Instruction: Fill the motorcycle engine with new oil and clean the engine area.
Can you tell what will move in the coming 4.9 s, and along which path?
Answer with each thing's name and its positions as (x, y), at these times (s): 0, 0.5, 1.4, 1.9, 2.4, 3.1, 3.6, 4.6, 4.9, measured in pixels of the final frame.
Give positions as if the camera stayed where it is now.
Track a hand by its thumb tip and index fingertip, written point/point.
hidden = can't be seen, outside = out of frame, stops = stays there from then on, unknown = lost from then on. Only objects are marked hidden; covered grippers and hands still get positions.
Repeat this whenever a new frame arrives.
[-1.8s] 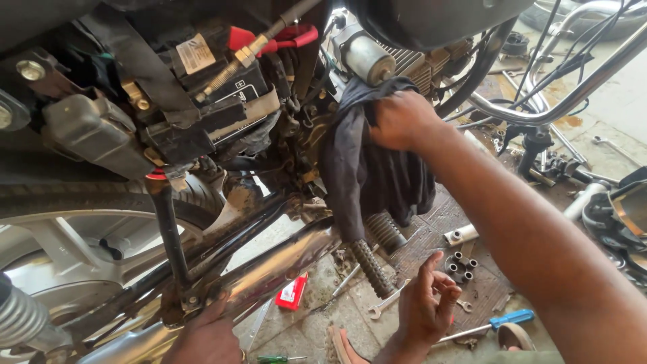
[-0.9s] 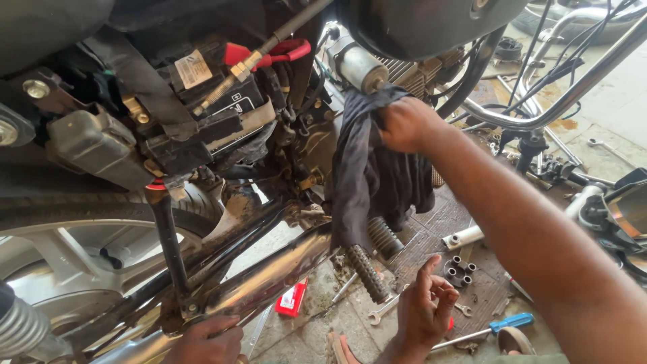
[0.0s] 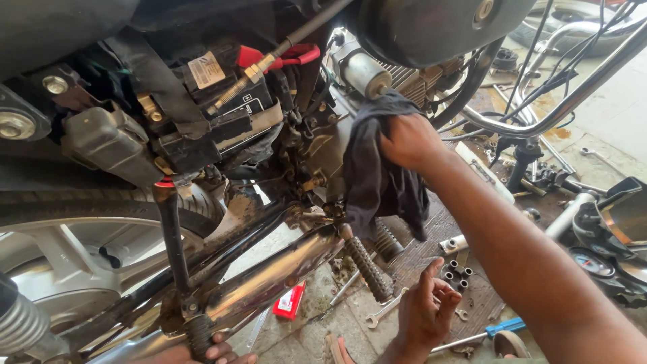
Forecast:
dark cleaning cloth: (382, 172) (382, 170) (383, 170) (375, 169) (378, 169) (374, 169) (375, 167) (363, 169) (368, 166)
right hand: (380, 131)/(381, 117) (384, 136)/(398, 135) (388, 169)/(400, 157) (386, 168)/(403, 167) (381, 133)/(387, 122) (381, 137)/(387, 128) (379, 165)/(385, 135) (376, 166)/(388, 159) (378, 137)/(394, 138)

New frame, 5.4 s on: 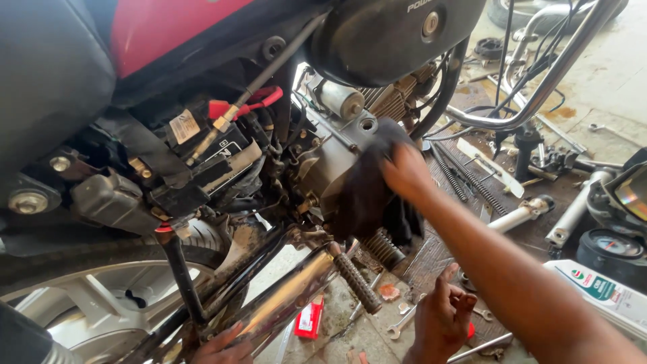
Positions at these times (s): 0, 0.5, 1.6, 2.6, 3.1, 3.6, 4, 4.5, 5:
dark cleaning cloth: (372, 187) (404, 215) (403, 333) (435, 334) (441, 307) (461, 331) (454, 335) (466, 322) (462, 309)
black oil filler cap with dipstick: hidden hidden hidden hidden hidden (461, 261) (540, 133) (381, 110) (379, 83)
left hand: (474, 296)/(452, 265) (446, 291)/(439, 264) (405, 300)/(392, 307) (437, 324)/(429, 299) (441, 304)/(436, 287) (459, 310)/(446, 305) (467, 322)/(452, 309) (476, 317)/(461, 301) (469, 312)/(453, 296)
right hand: (379, 158)/(386, 152) (432, 206)/(416, 187) (483, 331)/(487, 329) (536, 255)/(539, 253) (491, 281)/(488, 272) (450, 264)/(454, 259) (513, 138)/(521, 126) (370, 120)/(380, 96) (358, 99)/(366, 80)

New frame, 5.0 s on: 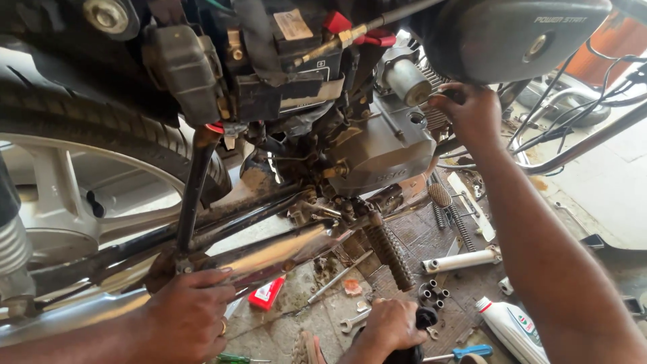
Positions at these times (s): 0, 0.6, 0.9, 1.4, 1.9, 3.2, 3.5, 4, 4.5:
black oil filler cap with dipstick: (452, 96) (432, 106) (422, 111) (408, 118) (410, 116) (410, 115) hidden hidden hidden
right hand: (428, 100)/(439, 89) (408, 113)/(422, 111) (410, 108)/(424, 110) (409, 112)/(413, 108) (408, 117)/(407, 110) (407, 117)/(419, 109) (403, 111)/(421, 112) (402, 110)/(420, 110) (407, 112)/(416, 112)

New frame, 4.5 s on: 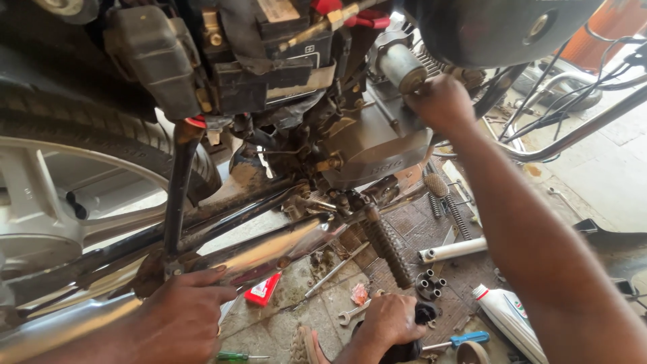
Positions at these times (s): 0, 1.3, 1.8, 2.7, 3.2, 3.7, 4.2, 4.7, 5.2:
dark cleaning cloth: (412, 334) (410, 341) (372, 331) (342, 319) (375, 338) (387, 332) (394, 329) (400, 334) (399, 332)
pink-handled pliers: hidden hidden hidden outside outside (553, 254) (480, 185) (416, 141) (409, 148)
left hand: (424, 332)/(408, 315) (425, 331)/(407, 309) (381, 297)/(364, 291) (351, 306)/(350, 300) (390, 320)/(377, 309) (401, 316)/(388, 299) (409, 314)/(394, 289) (414, 318)/(404, 287) (416, 314)/(401, 289)
right hand: (406, 99)/(415, 99) (403, 96)/(423, 97) (454, 286)/(448, 266) (545, 325)/(526, 297) unknown

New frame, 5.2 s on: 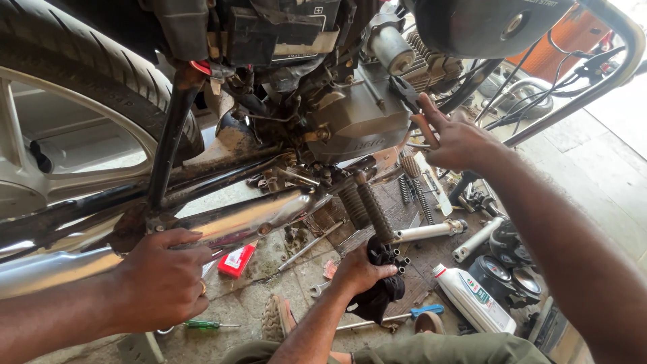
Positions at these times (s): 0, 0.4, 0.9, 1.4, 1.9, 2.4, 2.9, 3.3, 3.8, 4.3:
dark cleaning cloth: (377, 287) (381, 285) (380, 288) (390, 283) (368, 310) (359, 313) (395, 323) (341, 278) (378, 279) (380, 290)
black oil filler cap with dipstick: (397, 86) (400, 88) (401, 87) (411, 86) (427, 99) stops
pink-handled pliers: (417, 108) (423, 110) (417, 111) (426, 110) (447, 258) (417, 298) (430, 292) stops
left hand: (395, 272)/(383, 249) (397, 271)/(387, 246) (400, 271)/(388, 246) (404, 273)/(391, 252) (390, 301)/(377, 270) (379, 302)/(357, 283) (385, 293)/(386, 290) (347, 254)/(349, 255) (389, 279)/(374, 259) (405, 297)/(386, 275)
right hand: (429, 156)/(426, 93) (445, 161)/(430, 96) (430, 159)/(429, 101) (431, 159)/(443, 102) (454, 290)/(447, 264) (408, 328)/(428, 300) (389, 287)/(383, 269) (417, 267)/(371, 280) (408, 265)/(367, 283) (387, 270)/(358, 263)

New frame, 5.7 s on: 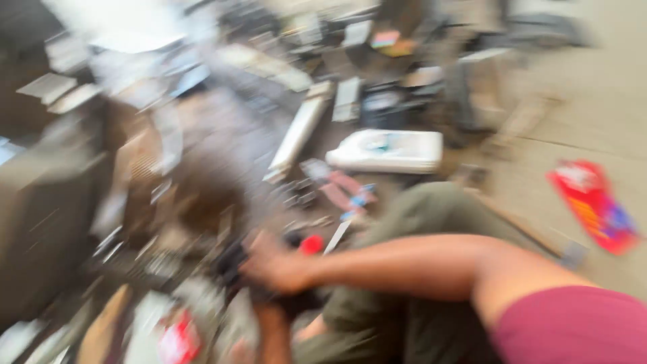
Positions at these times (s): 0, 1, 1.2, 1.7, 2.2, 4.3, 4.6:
dark cleaning cloth: (265, 278) outside outside outside outside (362, 350) (362, 350)
maroon-handled screwdriver: hidden outside outside outside outside (357, 328) (357, 326)
left hand: (254, 266)/(274, 251) outside outside outside outside outside outside

